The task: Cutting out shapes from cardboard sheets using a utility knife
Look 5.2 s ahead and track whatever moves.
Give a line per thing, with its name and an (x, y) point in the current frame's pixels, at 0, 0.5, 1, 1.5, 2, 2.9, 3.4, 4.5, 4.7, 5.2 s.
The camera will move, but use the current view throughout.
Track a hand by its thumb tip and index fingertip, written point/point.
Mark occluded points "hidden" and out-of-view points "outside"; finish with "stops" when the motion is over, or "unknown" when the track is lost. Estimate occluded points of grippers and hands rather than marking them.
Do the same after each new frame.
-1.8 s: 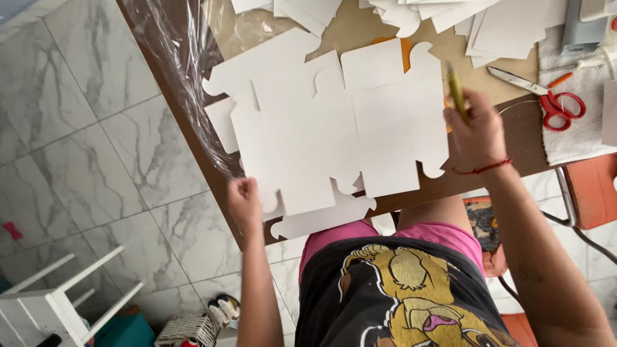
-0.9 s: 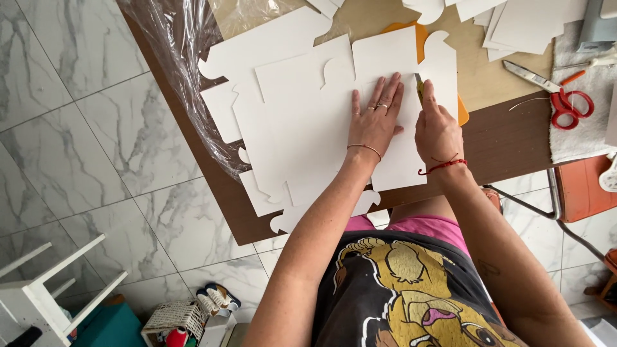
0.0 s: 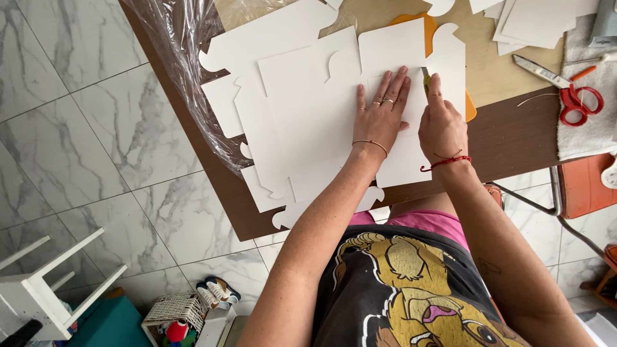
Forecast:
yellow utility knife: (427, 83) (427, 92) (427, 115) (430, 137) (431, 144) (433, 148) (483, 106) (461, 120) stops
white cardboard box template with window: (355, 114) (355, 114) (355, 114) (355, 114) (355, 114) (355, 114) (358, 115) (372, 106) stops
left hand: (404, 125)/(407, 80) (405, 122)/(407, 79) (405, 124)/(406, 79) (407, 123)/(408, 78) (407, 123)/(408, 78) (407, 125)/(409, 80) (389, 134)/(370, 116) (406, 111)/(384, 102) (412, 114)/(385, 104) (414, 114)/(386, 103)
right hand: (429, 109)/(431, 80) (428, 118)/(429, 90) (429, 143)/(431, 114) (434, 165)/(436, 136) (434, 171)/(437, 141) (439, 170)/(440, 143) (476, 125)/(482, 122) (487, 118)/(464, 116) (485, 117)/(464, 116) (488, 119)/(476, 123)

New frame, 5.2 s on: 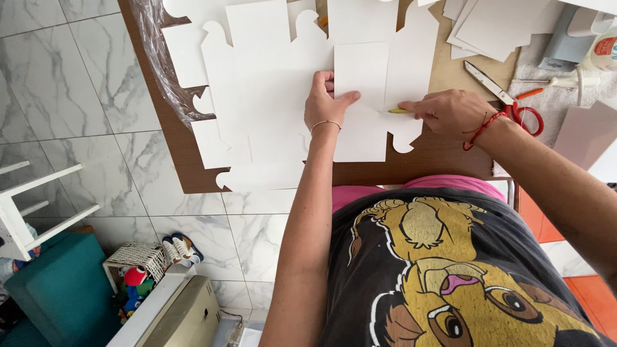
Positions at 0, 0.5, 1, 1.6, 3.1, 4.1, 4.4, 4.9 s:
yellow utility knife: (399, 111) (400, 111) (409, 52) (377, 71) stops
left hand: (358, 95)/(335, 79) (350, 84)/(335, 77) (354, 83)/(344, 99) (359, 87)/(345, 89) stops
right hand: (423, 114)/(412, 116) (425, 114)/(409, 111) (421, 68)/(407, 50) (395, 86)/(382, 69) (399, 90)/(381, 70) (397, 86)/(380, 70) (397, 88)/(380, 70) (400, 96)/(386, 80)

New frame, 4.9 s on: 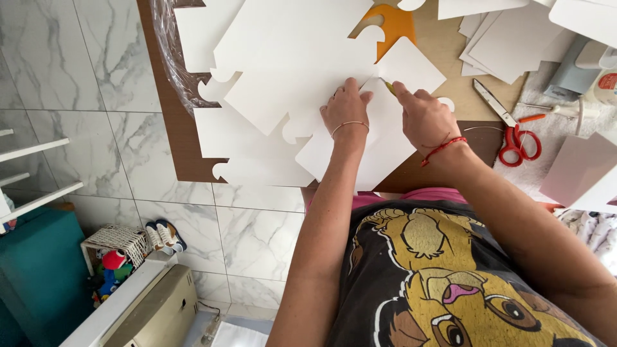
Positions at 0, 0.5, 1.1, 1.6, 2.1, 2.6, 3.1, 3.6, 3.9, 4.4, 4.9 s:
yellow utility knife: (389, 87) (384, 42) (434, 51) (401, 62) (398, 63) (401, 68) (418, 53) (423, 73) (414, 75) (405, 120) (378, 117)
white cardboard box template with window: (328, 75) (330, 75) (322, 92) (330, 104) (328, 104) (329, 104) (333, 106) (331, 105) (331, 105) (329, 91) (326, 91)
square white cardboard cutout: hidden hidden hidden hidden hidden hidden (381, 95) (365, 76) (365, 77) (375, 75) (372, 75)
left hand: (368, 93)/(355, 96) (366, 96)/(357, 104) (351, 86)/(343, 92) (358, 94)/(353, 59) (359, 94)/(353, 58) (376, 96)/(353, 56) (377, 110)/(337, 74) (366, 89)/(350, 87) (361, 93)/(353, 96) (368, 95)/(356, 96) (369, 104)/(353, 101)
right hand: (409, 110)/(396, 92) (374, 65)/(396, 52) (428, 75)/(428, 57) (404, 90)/(402, 52) (402, 90)/(399, 52) (410, 92)/(402, 58) (411, 72)/(427, 55) (419, 90)/(422, 79) (403, 94)/(421, 78) (416, 125)/(412, 115) (392, 113)/(390, 114)

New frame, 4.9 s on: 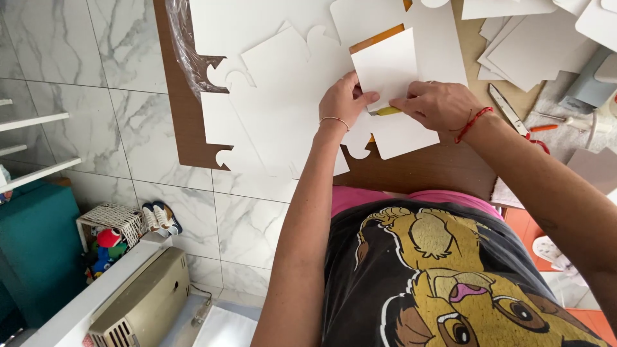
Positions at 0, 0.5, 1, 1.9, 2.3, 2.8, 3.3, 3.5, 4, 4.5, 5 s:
yellow utility knife: (389, 111) (388, 109) (388, 110) (441, 93) (441, 94) (436, 92) (435, 91) (436, 90) (438, 90) (443, 89) (435, 77)
left hand: (381, 98)/(365, 93) (379, 98)/(363, 93) (376, 98)/(360, 96) (373, 92)/(365, 92) (371, 89)/(362, 92) (378, 96)/(362, 94) (377, 95)/(362, 92) (376, 94)/(355, 96) (375, 94)/(357, 93) (377, 95)/(361, 94) (387, 89)/(365, 92)
right hand: (404, 108)/(401, 110) (404, 107)/(402, 108) (411, 109)/(400, 107) (457, 95)/(443, 87) (459, 90)/(445, 90) (468, 85)/(445, 85) (479, 84)/(447, 83) (479, 82)/(445, 82) (482, 82)/(447, 82) (479, 82)/(452, 81) (418, 99)/(440, 81)

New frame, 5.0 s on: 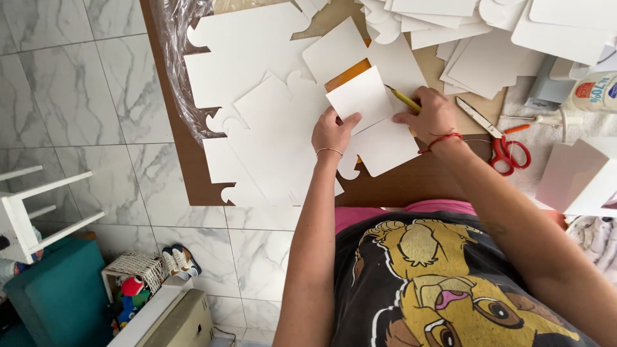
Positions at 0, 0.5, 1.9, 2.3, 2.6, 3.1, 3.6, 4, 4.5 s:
yellow utility knife: (406, 99) (404, 102) (457, 167) (360, 189) (360, 170) (348, 193) (343, 184) (443, 130) (509, 156)
white cardboard box template with window: (320, 118) (319, 118) (357, 142) (315, 120) (303, 121) (277, 114) (264, 115) (252, 120) outside
square white cardboard cutout: (360, 99) (343, 85) (483, 119) stops
left hand: (364, 116)/(346, 121) (347, 103)/(340, 106) (311, 216)/(318, 207) (270, 217)/(279, 214) (261, 219)/(267, 216) (250, 216)/(259, 215) (245, 218)/(250, 211) (220, 238)/(230, 245) outside
right hand: (394, 120)/(412, 102) (396, 119)/(411, 105) (430, 177)/(429, 176) (340, 200)/(330, 189) (339, 189)/(342, 191) (326, 207)/(315, 189) (332, 179)/(332, 175) (411, 119)/(398, 139) (478, 161)/(463, 172)

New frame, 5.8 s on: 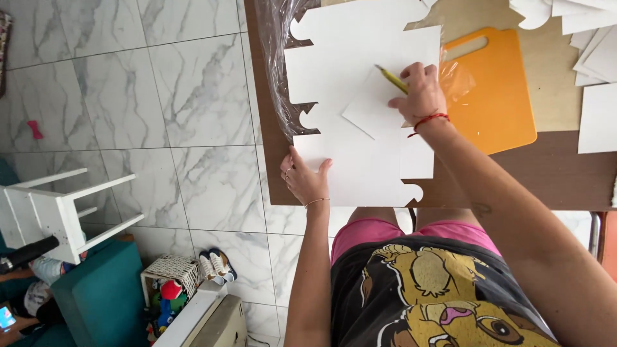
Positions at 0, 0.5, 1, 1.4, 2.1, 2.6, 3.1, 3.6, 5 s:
yellow utility knife: (393, 79) (484, 106) (525, 119) (596, 154) outside outside outside outside outside
small white rectangular card: (376, 104) (419, 99) (456, 105) (532, 132) outside outside outside outside outside
white cardboard box template: (362, 106) (363, 116) (359, 117) (360, 119) (344, 125) (349, 125) (351, 124) (350, 123) (435, 134)
left hand: (330, 163)/(290, 149) (309, 150)/(304, 150) (314, 156)/(307, 150) (318, 165)/(311, 150) (311, 170)/(307, 156) (318, 172)/(313, 154) (324, 170)/(319, 153) (326, 170)/(318, 152) (397, 183)/(392, 171)
right hand: (390, 109)/(406, 77) (454, 100)/(457, 108) (493, 111)/(493, 119) (562, 146)/(561, 150) (616, 180)/outside outside (610, 151)/(606, 159) outside outside

